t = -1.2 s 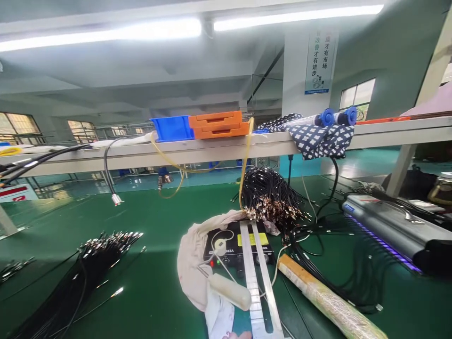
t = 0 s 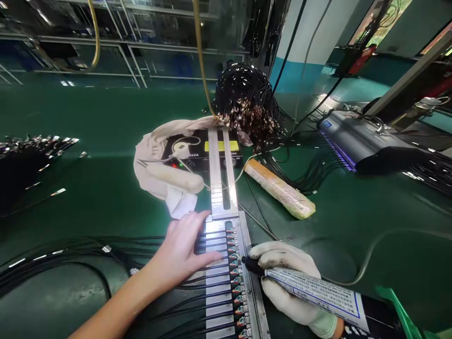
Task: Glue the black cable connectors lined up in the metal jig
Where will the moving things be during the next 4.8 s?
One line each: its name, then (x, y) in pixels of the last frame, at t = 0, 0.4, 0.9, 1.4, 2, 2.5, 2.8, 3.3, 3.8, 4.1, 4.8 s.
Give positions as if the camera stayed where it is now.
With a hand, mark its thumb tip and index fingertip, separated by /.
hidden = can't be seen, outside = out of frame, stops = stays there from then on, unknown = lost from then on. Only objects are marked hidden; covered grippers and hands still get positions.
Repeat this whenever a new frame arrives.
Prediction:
black glue tube with white printed label: (321, 295) (323, 293) (323, 294) (344, 317) (328, 313) (329, 313) (330, 315) (328, 311) (325, 306) (325, 305) (338, 337)
right hand: (266, 278)/(262, 268) (266, 277)/(262, 266) (267, 280)/(263, 269) (277, 290)/(273, 279) (266, 294)/(264, 280) (267, 296)/(265, 281) (269, 295)/(267, 282) (269, 290)/(265, 281) (266, 286)/(264, 276) (265, 287)/(264, 275) (273, 308)/(270, 294)

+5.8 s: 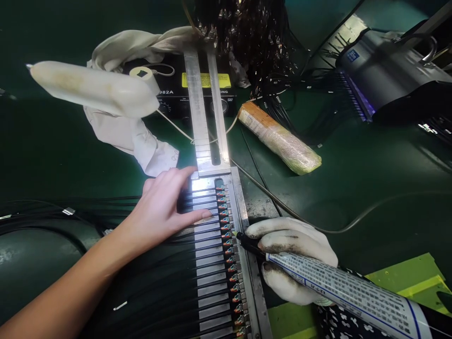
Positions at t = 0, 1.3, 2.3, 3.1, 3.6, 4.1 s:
black glue tube with white printed label: (340, 287) (344, 301) (346, 300) (342, 294) (343, 293) (346, 295)
right hand: (265, 259)/(261, 251) (267, 270)/(264, 260) (269, 269)/(264, 260) (267, 263)/(263, 256) stops

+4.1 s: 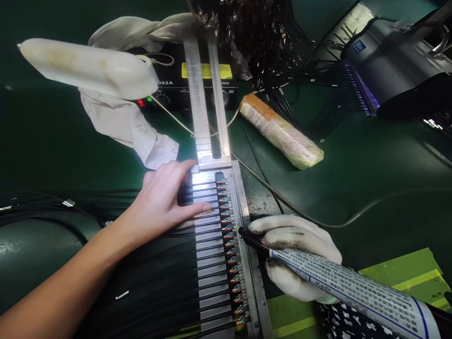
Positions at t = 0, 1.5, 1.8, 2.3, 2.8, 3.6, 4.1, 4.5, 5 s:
black glue tube with white printed label: (346, 284) (347, 314) (343, 308) (348, 308) (348, 307) (345, 305) (350, 323) (350, 321) (353, 320)
right hand: (267, 254)/(263, 245) (271, 277)/(269, 268) (266, 275)/(265, 263) (269, 277)/(267, 266) (269, 276)/(268, 266) (268, 271)/(267, 260) (274, 283)/(270, 276) (275, 285)/(271, 275) (277, 291)/(272, 277)

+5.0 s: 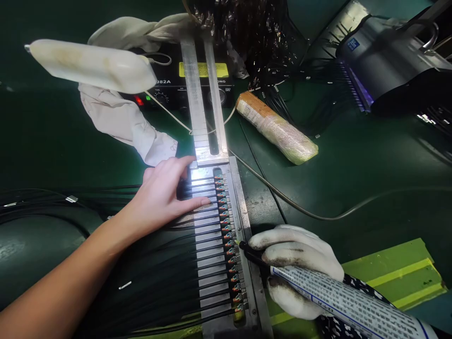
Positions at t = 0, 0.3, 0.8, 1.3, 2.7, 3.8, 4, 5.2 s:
black glue tube with white printed label: (340, 299) (339, 297) (339, 293) (341, 297) (348, 313) (349, 310) (347, 308) (353, 314)
right hand: (272, 277)/(267, 264) (271, 274)/(266, 263) (270, 269)/(265, 257) (271, 272)/(266, 261) (271, 286)/(268, 274) (271, 287)/(270, 273) (271, 287)/(269, 270) (271, 290)/(271, 276)

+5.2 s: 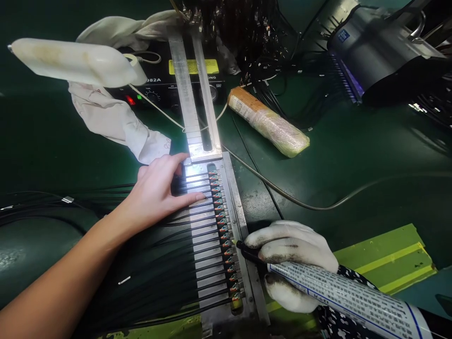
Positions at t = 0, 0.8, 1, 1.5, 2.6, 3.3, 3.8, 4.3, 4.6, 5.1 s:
black glue tube with white printed label: (339, 293) (342, 318) (339, 311) (341, 314) (339, 307) (341, 313) outside (344, 332) (344, 331) (348, 337)
right hand: (264, 276)/(263, 263) (265, 298)/(266, 278) (263, 299)/(264, 274) (266, 294)/(265, 278) (263, 289)/(263, 272) (267, 293)/(265, 278) (270, 309)/(268, 291) (266, 305)/(265, 286) (273, 314)/(265, 289) (276, 316)/(268, 293)

